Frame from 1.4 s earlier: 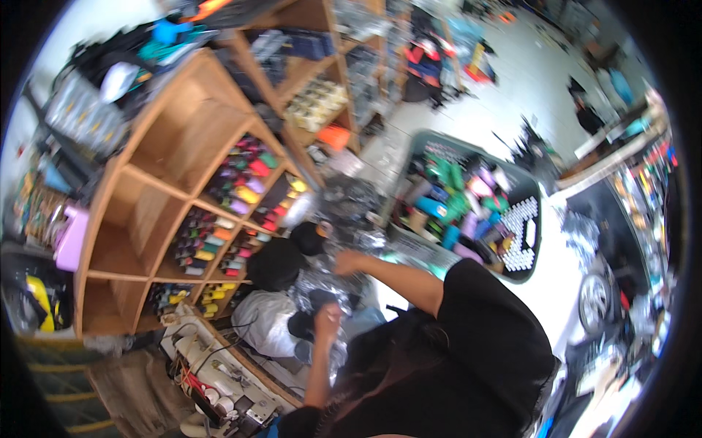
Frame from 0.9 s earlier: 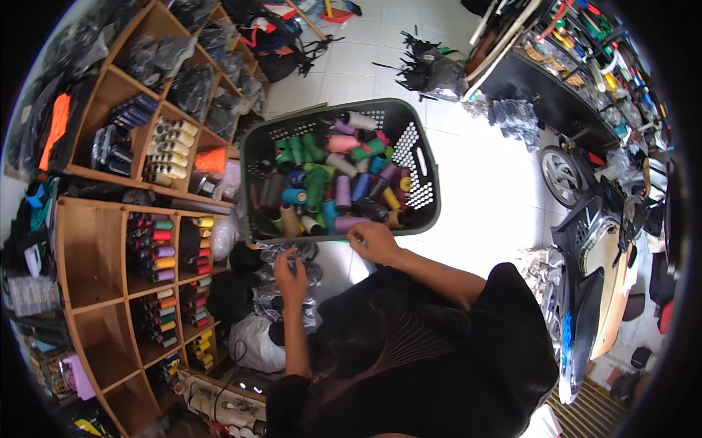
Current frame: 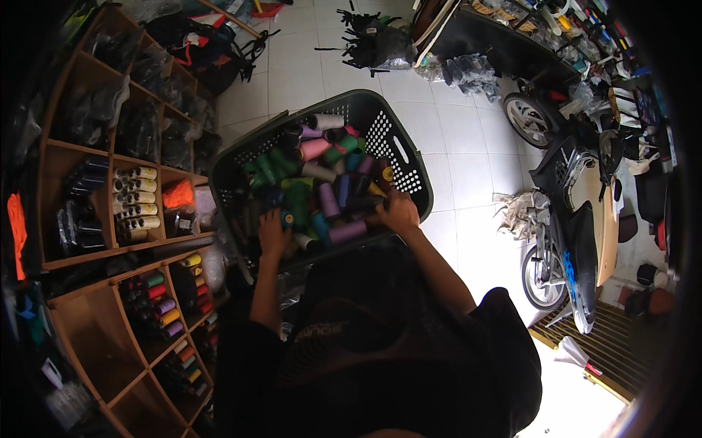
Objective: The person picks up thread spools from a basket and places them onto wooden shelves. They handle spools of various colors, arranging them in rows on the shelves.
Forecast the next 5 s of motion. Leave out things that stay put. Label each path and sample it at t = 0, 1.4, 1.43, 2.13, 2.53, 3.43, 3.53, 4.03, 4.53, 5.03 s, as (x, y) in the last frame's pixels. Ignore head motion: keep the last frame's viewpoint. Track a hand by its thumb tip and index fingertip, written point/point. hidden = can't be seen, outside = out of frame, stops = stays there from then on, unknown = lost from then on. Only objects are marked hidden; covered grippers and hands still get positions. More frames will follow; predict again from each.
teal thread spool: (285, 218) (319, 235) (318, 234) (316, 227) (306, 228) (321, 229) (323, 229) (287, 261) (298, 261) (297, 250)
blue thread spool: (343, 191) (343, 191) (343, 191) (358, 177) (370, 168) (339, 211) (341, 212) (291, 242) (312, 241) (311, 233)
left hand: (287, 229)/(279, 209) (321, 230)/(304, 235) (321, 229)/(304, 234) (317, 221)/(298, 228) (296, 215)/(292, 216) (319, 214)/(321, 213) (323, 218)/(321, 214) (279, 251)/(278, 242) (309, 251)/(291, 244) (320, 241)/(297, 232)
right hand: (379, 206)/(391, 198) (345, 180)/(353, 169) (344, 180)/(352, 169) (352, 183)/(363, 164) (368, 160)/(367, 149) (327, 213)/(323, 200) (330, 210)/(322, 201) (353, 148)/(352, 150) (350, 169)/(358, 145) (360, 175)/(369, 157)

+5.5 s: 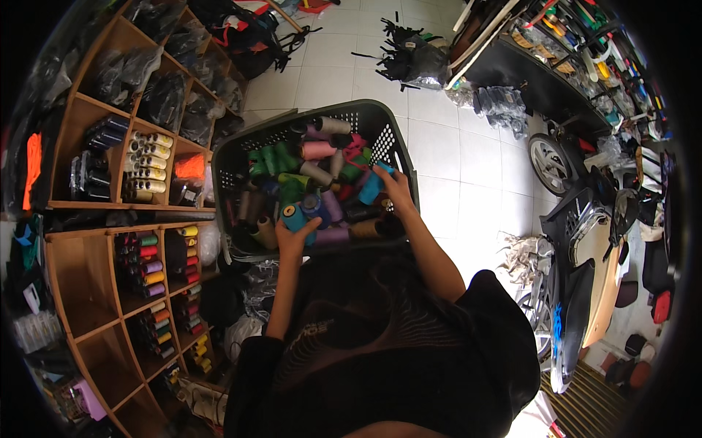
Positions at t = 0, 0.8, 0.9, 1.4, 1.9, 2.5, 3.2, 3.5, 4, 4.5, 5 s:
teal thread spool: (295, 220) (288, 228) (285, 230) (279, 224) (278, 220) (292, 216) (316, 202) (309, 211) (319, 205) (388, 167) (398, 172)
blue thread spool: (315, 208) (295, 207) (291, 209) (281, 203) (279, 197) (304, 200) (329, 186) (324, 195) (299, 182) (264, 203) (305, 185)
slim teal thread spool: (375, 184) (363, 190) (365, 185) (354, 181) (370, 184) (368, 193) (344, 216) (339, 220) (344, 210) (392, 211) (398, 218)
left hand: (317, 220)/(305, 209) (281, 209)/(284, 202) (277, 212)/(282, 206) (264, 204)/(275, 199) (266, 198)/(272, 194) (300, 199)/(290, 195) (319, 185)/(314, 180) (316, 196)/(312, 192) (289, 185)/(286, 182) (272, 204)/(265, 199) (314, 193)/(308, 181)
right hand: (375, 168)/(376, 172) (366, 167)/(359, 174) (370, 164)/(360, 173) (366, 173)/(363, 181) (374, 184)/(369, 186) (362, 194)/(367, 193) (338, 228)/(338, 214) (334, 228)/(337, 218) (342, 211)/(347, 209) (391, 177)/(384, 189) (402, 182)/(391, 193)

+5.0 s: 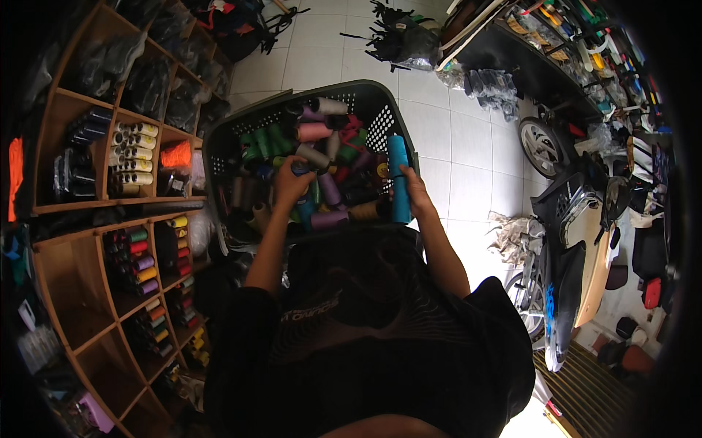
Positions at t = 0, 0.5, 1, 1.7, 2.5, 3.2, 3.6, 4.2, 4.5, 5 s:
teal thread spool: (397, 153) (393, 161) (395, 161) (385, 150) (381, 146) (376, 149) (378, 152) (368, 140) stops
blue thread spool: (301, 169) (321, 174) (312, 187) (295, 210) (270, 222) (262, 222) (266, 217) (299, 180) stops
slim teal thread spool: (400, 200) (407, 209) (406, 207) (399, 197) (394, 192) (385, 194) (386, 196) (366, 167) stops
lavender thread spool: (329, 188) (329, 188) (309, 182) (275, 173) (247, 200) (242, 204) (244, 198) (266, 199) stops
left hand: (311, 176)/(303, 164) (329, 184)/(321, 172) (327, 197)/(335, 185) (276, 189)/(273, 166) (238, 200)/(247, 197) (236, 201)/(244, 200) (245, 194)/(245, 192) (295, 221)/(279, 207) (294, 223)/(282, 210) (294, 220)/(287, 214)
right hand: (402, 163)/(390, 174) (394, 170)/(390, 178) (393, 168)/(390, 176) (384, 158)/(381, 167) (379, 152)/(378, 160) (374, 156)/(373, 163) (376, 158)/(378, 164) (333, 203)/(332, 198) (334, 209)/(334, 202) (338, 205)/(337, 194)

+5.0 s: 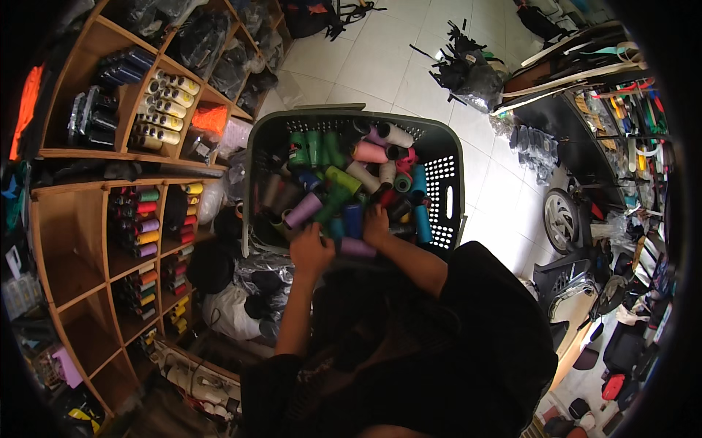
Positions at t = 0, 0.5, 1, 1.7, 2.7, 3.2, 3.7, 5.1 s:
plastic-wrapped black thread spool: hidden hidden (401, 226) (401, 226) (401, 226) (401, 226) hidden (382, 227)
left hand: (325, 238)/(320, 230) (326, 240)/(321, 233) (326, 239)/(322, 234) (325, 239)/(322, 236) (322, 237)/(321, 236) (323, 239)/(322, 238) (323, 242)/(321, 242) (339, 232)/(334, 219)
right hand: (366, 227)/(368, 215) (364, 227)/(367, 217) (356, 225)/(355, 209) (359, 214)/(360, 203) (358, 202)/(357, 193) (365, 208)/(363, 195) (364, 205)/(367, 192) (380, 232)/(397, 220)

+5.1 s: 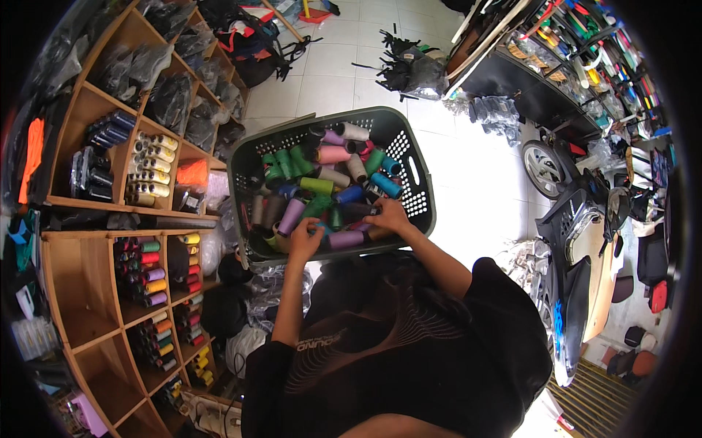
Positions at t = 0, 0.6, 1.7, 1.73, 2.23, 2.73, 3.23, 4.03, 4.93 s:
plastic-wrapped black thread spool: (360, 210) (327, 216) (298, 224) (297, 224) (294, 220) (302, 220) (300, 221) (327, 373) (314, 384)
yellow thread spool: hidden hidden hidden hidden hidden hidden (345, 200) (384, 181) (332, 248)
left hand: (324, 230)/(317, 221) (330, 225)/(319, 216) (313, 228)/(290, 219) (313, 229)/(291, 220) (313, 223)/(290, 215) (321, 226)/(298, 214) (314, 225)/(291, 214) (330, 353)/(332, 364) (321, 367)/(317, 375)
right hand: (363, 221)/(376, 208) (349, 216)/(353, 205) (351, 205)/(353, 188) (351, 208)/(354, 190) (348, 195)/(355, 178) (350, 194)/(362, 181) (344, 211)/(345, 192) (370, 188)/(384, 168) (327, 263)/(333, 240)

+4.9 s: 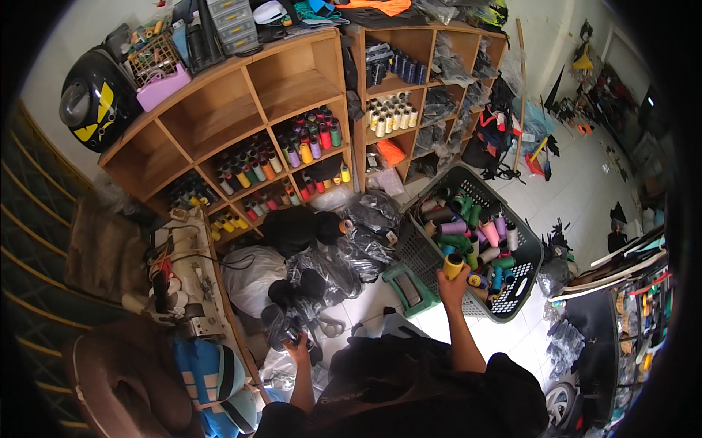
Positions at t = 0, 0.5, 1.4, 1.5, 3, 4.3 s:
plastic-wrapped black thread spool: (287, 332) (285, 335) (317, 256) (317, 250) (273, 91) (271, 93)
yellow thread spool: (452, 266) (403, 236) (352, 239) (351, 238) (276, 66) (260, 79)
left hand: (304, 333)/(289, 334) (299, 332)/(290, 342) (328, 262)/(314, 268) (330, 252)/(316, 257) (282, 99)/(263, 92) (280, 102)/(262, 93)
right hand: (439, 270)/(457, 264) (396, 240)/(407, 229) (347, 240)/(353, 242) (345, 239)/(351, 242) (274, 73)/(279, 63) (260, 82)/(264, 71)

